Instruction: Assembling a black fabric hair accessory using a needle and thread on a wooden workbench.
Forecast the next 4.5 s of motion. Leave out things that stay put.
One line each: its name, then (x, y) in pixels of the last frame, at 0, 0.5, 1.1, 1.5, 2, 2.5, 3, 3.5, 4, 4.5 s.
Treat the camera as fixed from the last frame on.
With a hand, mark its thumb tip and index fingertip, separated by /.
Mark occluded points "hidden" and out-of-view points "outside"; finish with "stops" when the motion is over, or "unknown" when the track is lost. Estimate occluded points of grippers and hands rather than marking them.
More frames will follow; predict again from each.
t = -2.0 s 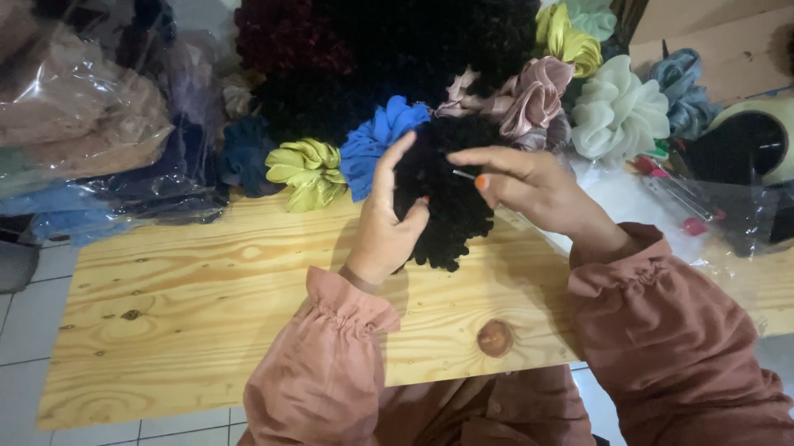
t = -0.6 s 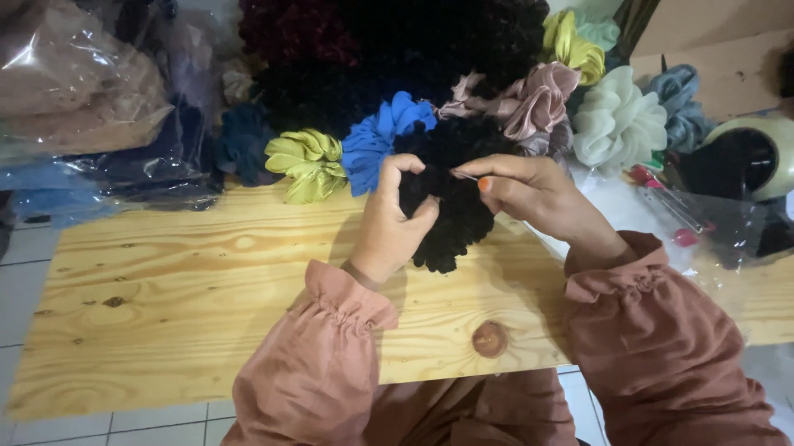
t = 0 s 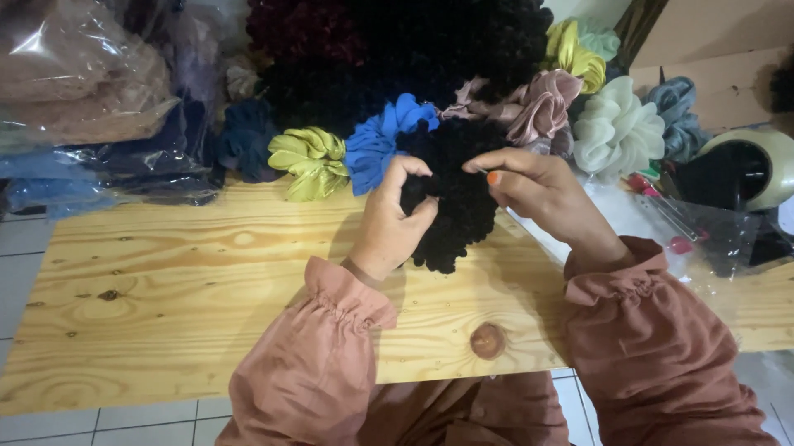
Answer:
thin metal needle: (483, 171) (474, 179) (472, 176) (472, 175) (471, 177) (472, 180) (471, 182) stops
left hand: (434, 198)/(427, 171) (441, 195)/(425, 201) (431, 197)/(411, 161) (446, 211)/(450, 188) (439, 191)/(414, 174) (431, 190)/(423, 163) (454, 205)/(438, 192) (423, 183)/(411, 175) (426, 183)/(429, 165) (427, 192)/(452, 161)
right hand: (494, 175)/(471, 163) (489, 184)/(459, 172) (491, 183)/(466, 171) (490, 181)/(464, 170) (486, 182)/(463, 170) (489, 185)/(462, 175) stops

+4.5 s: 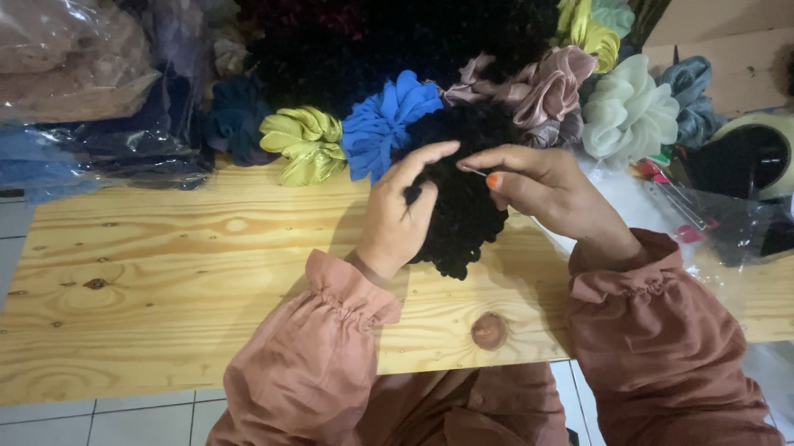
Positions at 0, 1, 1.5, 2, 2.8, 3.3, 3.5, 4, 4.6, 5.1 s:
black ruffled fabric scrunchie: (457, 192) (451, 171) (451, 174) (454, 177) (454, 178) (452, 179) (451, 179) (447, 177) (445, 180) (438, 166)
thin metal needle: (478, 172) (474, 172) (473, 182) (484, 167) (483, 181) (484, 174) (484, 173) (470, 177) (476, 192) (496, 163)
left hand: (428, 177)/(457, 144) (404, 151)/(414, 165) (451, 182)/(422, 154) (453, 184)/(442, 144) (439, 171)/(419, 148) (436, 165)/(434, 176) (442, 172)/(421, 182) (422, 167)/(409, 166) (428, 160)/(396, 149) (419, 149)/(391, 95)
right hand: (496, 177)/(466, 159) (488, 180)/(465, 163) (491, 188)/(465, 169) (502, 177)/(473, 160) (504, 185)/(473, 173) (505, 186)/(470, 162) (503, 182)/(470, 162) (485, 179)/(458, 171) (494, 193)/(466, 168) (503, 170)/(477, 152)

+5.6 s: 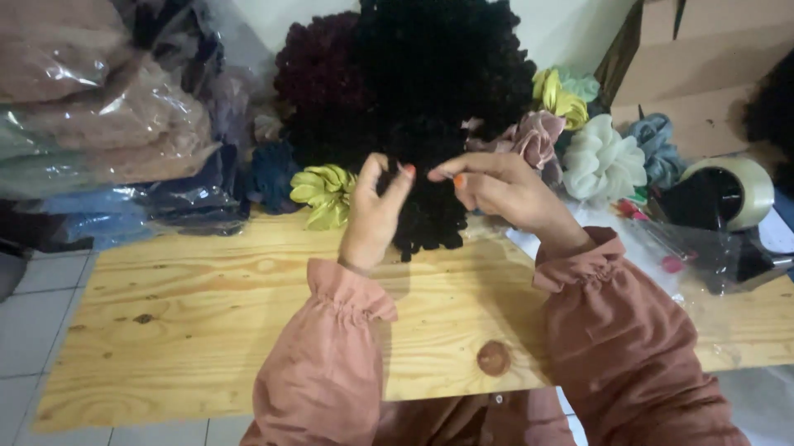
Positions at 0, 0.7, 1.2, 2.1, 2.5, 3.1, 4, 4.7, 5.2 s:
thin metal needle: (448, 175) (447, 176) (457, 178) (451, 193) (454, 189) (461, 188) (455, 185) (455, 189) (464, 186)
left hand: (408, 166)/(403, 169) (425, 194)/(417, 179) (422, 191)/(417, 179) (416, 183)/(414, 179) (429, 187)/(416, 184) (424, 183)/(402, 164) (428, 190)/(419, 157) (431, 187)/(413, 185) (420, 190)/(408, 181)
right hand: (459, 174)/(437, 168) (464, 181)/(445, 170) (470, 184)/(449, 174) (466, 199)/(446, 179) (465, 193)/(445, 183) (472, 194)/(451, 183) (468, 193)/(450, 181) (468, 193)/(449, 182) (476, 191)/(456, 177)

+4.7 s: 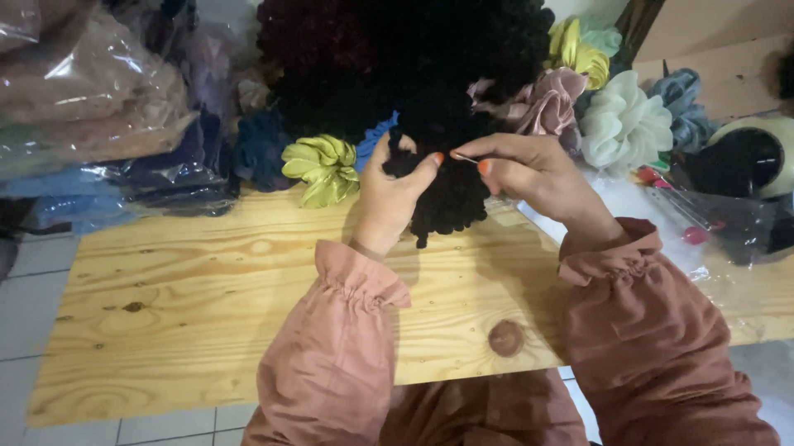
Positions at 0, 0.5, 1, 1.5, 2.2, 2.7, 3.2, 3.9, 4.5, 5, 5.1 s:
black ruffled fabric scrunchie: (442, 167) (443, 165) (442, 171) (442, 173) (446, 177) (445, 174) (444, 164) (449, 185) (441, 174) stops
left hand: (438, 157)/(418, 155) (425, 160)/(412, 151) (437, 153)/(420, 153) (434, 158)/(415, 151) (438, 162)/(424, 125) (440, 162)/(423, 146) (434, 160)/(433, 137) (449, 177)/(452, 167) (441, 167)/(436, 128) (443, 157)/(432, 149) (441, 151)/(431, 148)
right hand: (481, 162)/(460, 151) (491, 160)/(468, 145) (479, 173)/(452, 153) (483, 163)/(458, 153) (480, 161)/(456, 144) (482, 163)/(458, 148) (486, 160)/(464, 149) (479, 155)/(460, 163) (482, 165)/(459, 157) (490, 152)/(467, 136) (482, 160)/(459, 144)

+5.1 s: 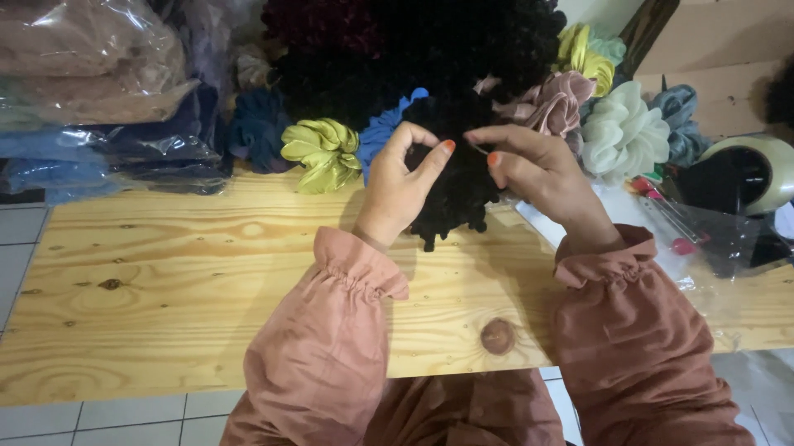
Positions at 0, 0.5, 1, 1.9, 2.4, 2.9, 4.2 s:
thin metal needle: (480, 150) (467, 179) (471, 159) (474, 152) stops
left hand: (450, 144)/(440, 140) (444, 147)/(426, 138) (436, 155)/(419, 131) (434, 158)/(415, 129) (430, 162)/(407, 122) (434, 171)/(425, 125) (441, 182)/(435, 158)
right hand: (493, 156)/(470, 138) (482, 183)/(458, 164) (489, 165)/(463, 154) (492, 157)/(466, 143) stops

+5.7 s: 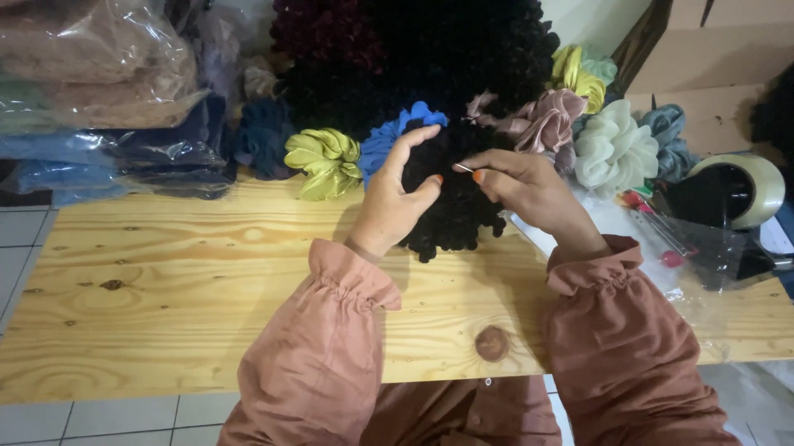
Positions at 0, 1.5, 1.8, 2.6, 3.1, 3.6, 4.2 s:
black ruffled fabric scrunchie: (452, 187) (449, 184) (448, 183) (440, 174) stops
left hand: (442, 177)/(437, 121) (440, 175)/(426, 161) (429, 174)/(416, 154) (434, 167)/(401, 132) (443, 181)/(422, 153) (453, 177)/(429, 153) (439, 170)/(425, 148)

